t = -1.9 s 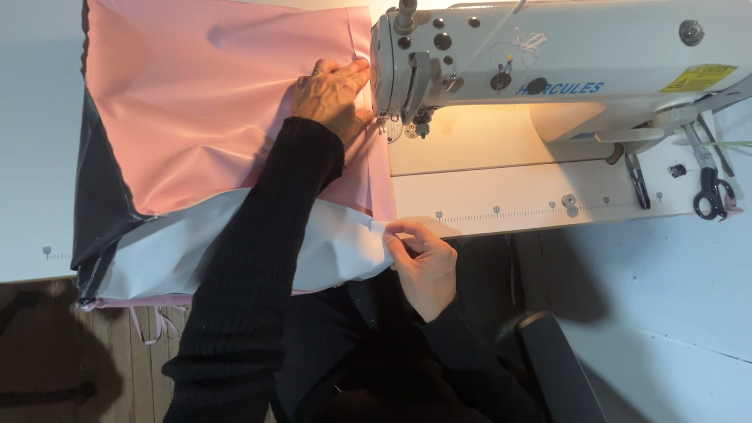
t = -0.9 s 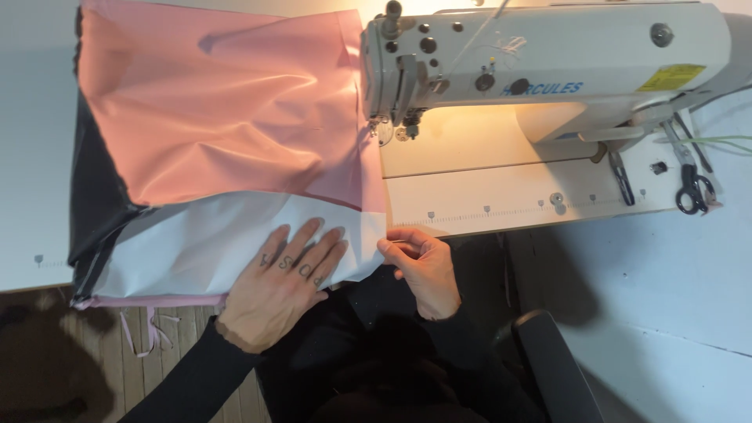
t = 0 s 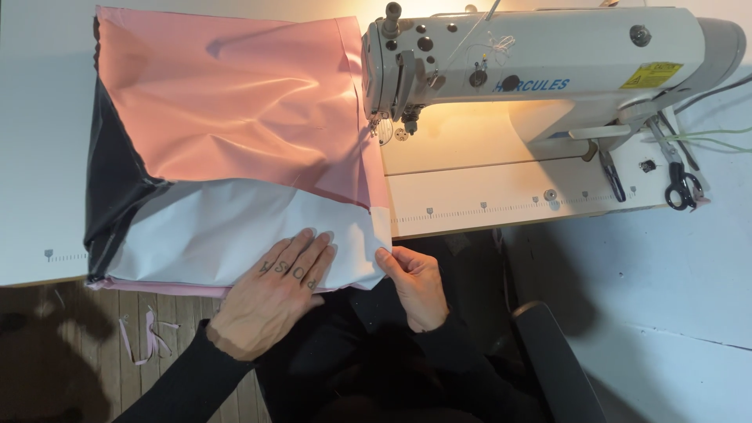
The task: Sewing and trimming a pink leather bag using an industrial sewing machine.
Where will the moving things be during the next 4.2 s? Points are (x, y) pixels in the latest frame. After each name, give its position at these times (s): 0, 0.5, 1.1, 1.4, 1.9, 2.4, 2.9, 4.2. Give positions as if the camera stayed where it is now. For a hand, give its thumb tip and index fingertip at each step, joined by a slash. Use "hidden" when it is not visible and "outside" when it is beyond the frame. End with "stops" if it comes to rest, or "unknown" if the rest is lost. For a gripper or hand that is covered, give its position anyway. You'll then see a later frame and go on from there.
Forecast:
pink, white and black leather bag: (237, 155) (240, 162) (242, 164) (239, 168) (237, 163) (244, 169) (234, 159) (237, 168)
left hand: (319, 304)/(327, 247) (304, 301)/(323, 254) (304, 298)/(323, 250) (302, 302)/(322, 253) (311, 292)/(322, 246) (288, 313)/(311, 259) (350, 221)/(360, 188) (362, 232)/(375, 193)
right hand: (382, 251)/(372, 255) (391, 242)/(375, 253) (392, 238)/(382, 261) (392, 250)/(373, 264) (357, 292)/(372, 266) (375, 308)/(374, 302) (373, 289)/(363, 294) (375, 233)/(373, 244)

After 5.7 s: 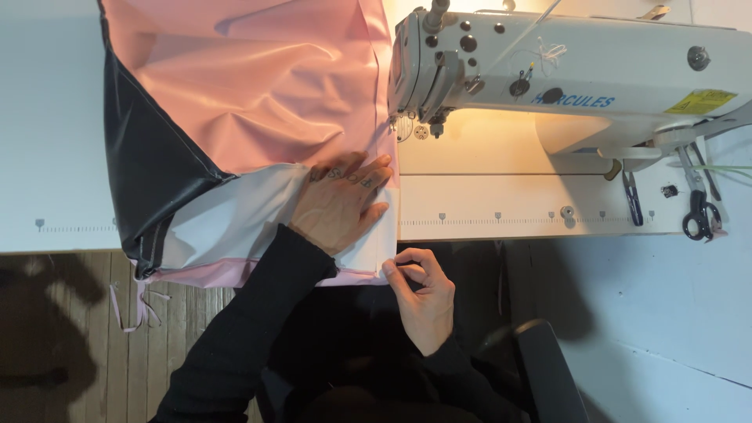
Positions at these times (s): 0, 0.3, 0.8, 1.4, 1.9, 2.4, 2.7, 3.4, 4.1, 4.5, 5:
pink, white and black leather bag: (253, 139) (255, 117) (261, 93) (263, 78) (267, 64) (278, 17) (261, 70) (270, 120) (248, 139) (244, 169) (250, 168)
left hand: (381, 213)/(386, 174) (380, 186)/(385, 148) (382, 157)/(387, 115) (389, 131)/(395, 91) (326, 204)/(323, 163) (343, 140)/(306, 131) (330, 165)/(317, 117) (347, 202)/(313, 154) (379, 196)/(384, 174) (385, 219)/(392, 183) (379, 207)/(390, 184)
right hand: (388, 262)/(397, 259) (387, 240)/(390, 230) (392, 202)/(394, 196) (400, 176)/(400, 170) (400, 206)/(414, 174) (400, 161)/(400, 148) (365, 230)/(350, 219) (378, 266)/(366, 269) (382, 288)/(387, 279) (389, 300)/(380, 299) (388, 298)/(381, 294)

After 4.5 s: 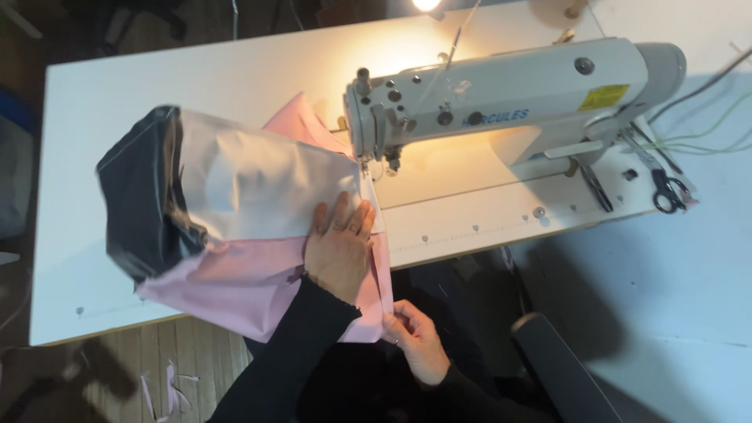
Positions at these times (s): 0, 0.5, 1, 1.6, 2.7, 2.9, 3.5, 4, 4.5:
pink, white and black leather bag: (244, 217) (249, 216) (249, 200) (244, 163) (235, 119) (231, 108) (223, 128) (244, 222) (245, 221)
left hand: (370, 240)/(371, 208) (362, 229)/(368, 209) (358, 217)/(366, 190) (349, 170)/(359, 152) (268, 212)/(261, 207) (258, 188)/(258, 184) (278, 182)/(297, 148) (253, 171)/(261, 141) (282, 323)/(307, 289)
right hand: (389, 316)/(381, 317) (387, 314)/(381, 313) (385, 296)/(385, 290) (378, 247)/(377, 237) (373, 204)/(389, 173) (380, 202)/(384, 190) (336, 257)/(333, 250) (385, 330)/(372, 327) (361, 296)/(361, 277)

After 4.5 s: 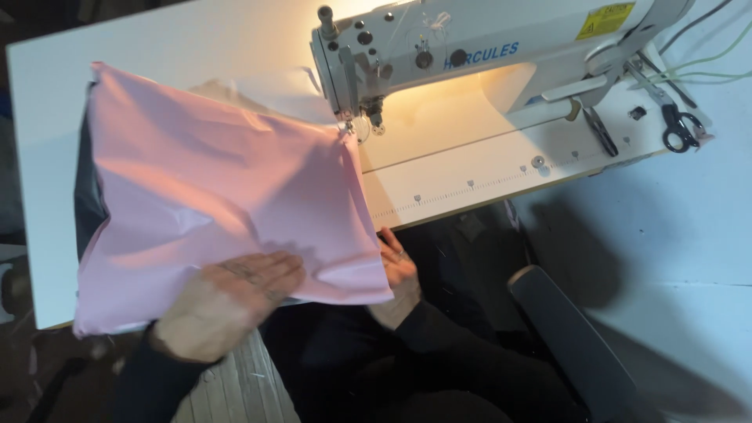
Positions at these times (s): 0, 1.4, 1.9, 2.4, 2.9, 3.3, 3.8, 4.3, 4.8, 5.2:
pink, white and black leather bag: (223, 202) (232, 263) (239, 267) (237, 263) (235, 258) (233, 255) (238, 255) (234, 237) (233, 224) (235, 215)
left hand: (272, 302)/(294, 266) (345, 309)/(351, 263) (366, 372)/(365, 335) (369, 286)/(394, 262) (364, 218)/(368, 184) (351, 192)/(352, 168) (349, 183)/(349, 156) (336, 153)/(342, 130) (335, 144)/(339, 125) (332, 133)/(333, 111)
right hand: (356, 268)/(354, 250) (384, 361)/(388, 374) (406, 342)/(396, 362) (410, 346)/(401, 363) (398, 353)/(393, 370) (393, 354)/(383, 366) (405, 343)/(398, 357) (399, 316)/(392, 334) (395, 306)/(389, 325) (399, 291)/(396, 312)

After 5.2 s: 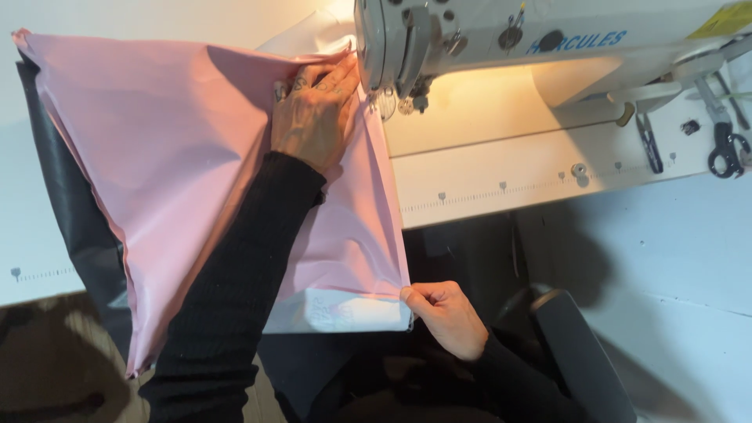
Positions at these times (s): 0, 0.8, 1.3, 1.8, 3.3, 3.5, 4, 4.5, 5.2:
pink, white and black leather bag: (221, 186) (224, 120) (210, 109) (212, 97) (204, 68) (203, 62) (198, 48) (198, 42) (210, 46)
left hand: (353, 97)/(359, 68) (350, 30)/(357, 8) (342, 76)/(349, 38) (341, 158)/(382, 132) (319, 50)/(330, 35) (319, 32)/(322, 27) (319, 35)/(331, 23) (349, 136)/(367, 99) (355, 127)/(362, 89)
right hand: (405, 294)/(398, 314) (390, 227)/(388, 253) (391, 214)/(402, 240) (386, 192)/(398, 221) (374, 143)/(382, 163) (371, 137)/(382, 150) (371, 145)/(384, 142) (372, 144)/(373, 111) (373, 141)/(378, 102)

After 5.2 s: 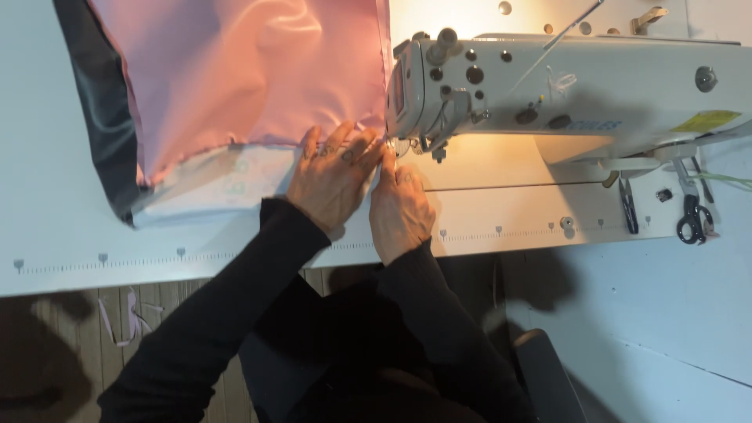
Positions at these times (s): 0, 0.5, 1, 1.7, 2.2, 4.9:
pink, white and black leather bag: (241, 92) (238, 80) (265, 52) (265, 24) (235, 71) (245, 97)
left hand: (369, 178)/(380, 145) (368, 173)/(382, 147) (361, 141)/(381, 124) (352, 144)/(379, 123) (371, 170)/(381, 138) (357, 174)/(365, 152)
right hand: (383, 188)/(392, 154) (383, 188)/(387, 161) (372, 203)/(369, 187) (377, 208)/(376, 194) (747, 194)/(737, 181) unknown

